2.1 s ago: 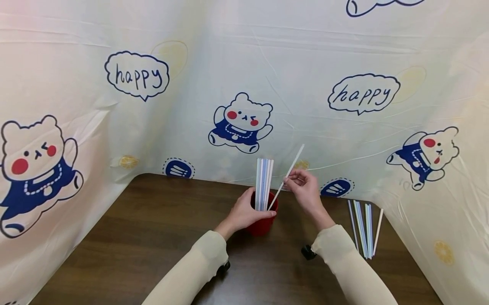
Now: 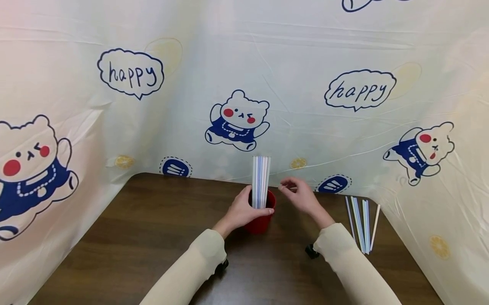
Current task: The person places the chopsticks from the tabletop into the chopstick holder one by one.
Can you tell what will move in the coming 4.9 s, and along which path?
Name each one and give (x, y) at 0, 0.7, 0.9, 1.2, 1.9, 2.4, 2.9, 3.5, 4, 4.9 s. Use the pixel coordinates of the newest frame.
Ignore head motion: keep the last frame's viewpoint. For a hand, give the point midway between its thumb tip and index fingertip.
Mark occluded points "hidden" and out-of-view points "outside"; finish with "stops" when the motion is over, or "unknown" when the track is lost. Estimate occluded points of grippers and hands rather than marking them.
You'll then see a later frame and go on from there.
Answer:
blue straw-like chopstick: (351, 224) (351, 224) (352, 224) (353, 224) (354, 224) (352, 224) (344, 225) (330, 222) (319, 215) (304, 171)
right hand: (273, 186) (310, 198) (319, 205) (336, 211) (350, 215) (347, 218) (340, 220) (325, 218) (314, 210) (300, 168)

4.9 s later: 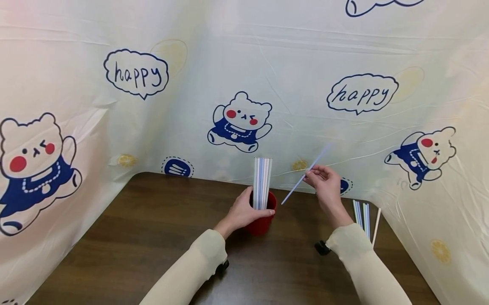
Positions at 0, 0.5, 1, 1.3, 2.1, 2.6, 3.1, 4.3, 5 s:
blue straw-like chopstick: (306, 173) (292, 174) (288, 178) (279, 180) (270, 186) (268, 185) hidden hidden hidden
right hand: (301, 170) (286, 171) (279, 178) (270, 184) (262, 194) (297, 190) (325, 204) (352, 223) (350, 224)

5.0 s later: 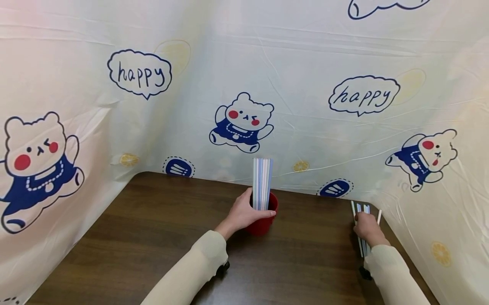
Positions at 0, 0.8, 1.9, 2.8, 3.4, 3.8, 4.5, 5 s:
pale green straw-like chopstick: (357, 228) (348, 230) (329, 195) (307, 169) (291, 177) (282, 180) (274, 184) (274, 186)
right hand: (351, 225) (343, 229) (321, 196) (297, 171) (281, 182) (272, 187) (264, 195) (267, 192)

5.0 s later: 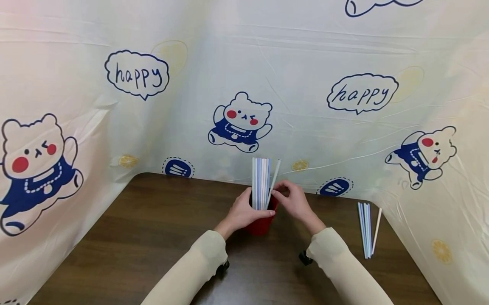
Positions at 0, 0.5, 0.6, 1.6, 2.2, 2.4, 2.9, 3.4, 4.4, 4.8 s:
light blue straw-like chopstick: (361, 230) (361, 230) (361, 230) (362, 229) (363, 229) (363, 229) (359, 227) (347, 230) (320, 213) (319, 188)
right hand: (266, 191) (278, 187) (285, 185) (343, 210) (356, 223) (358, 224) (354, 223) (341, 226) (317, 206) (314, 184)

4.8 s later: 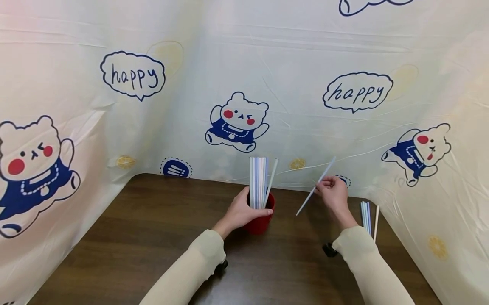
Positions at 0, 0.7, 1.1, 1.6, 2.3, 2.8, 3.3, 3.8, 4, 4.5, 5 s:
light blue straw-like chopstick: (316, 186) (298, 168) (289, 175) (278, 182) (271, 184) stops
right hand: (312, 183) (293, 167) (282, 175) (270, 185) (262, 193) (282, 186) (318, 195) (350, 216) (354, 217) stops

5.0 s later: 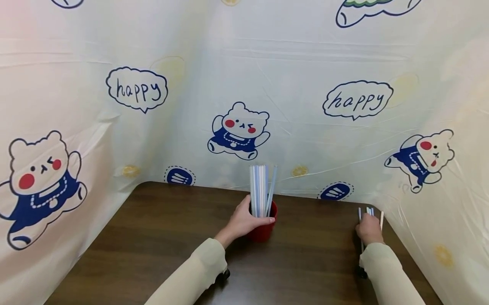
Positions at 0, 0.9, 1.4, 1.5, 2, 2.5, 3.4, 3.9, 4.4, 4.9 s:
blue straw-like chopstick: (361, 232) (320, 229) (302, 198) (300, 191) (295, 180) (289, 177) (275, 190) stops
right hand: (356, 226) (318, 220) (303, 188) (300, 182) (293, 170) (287, 169) (268, 190) (271, 190) (296, 183) (325, 189)

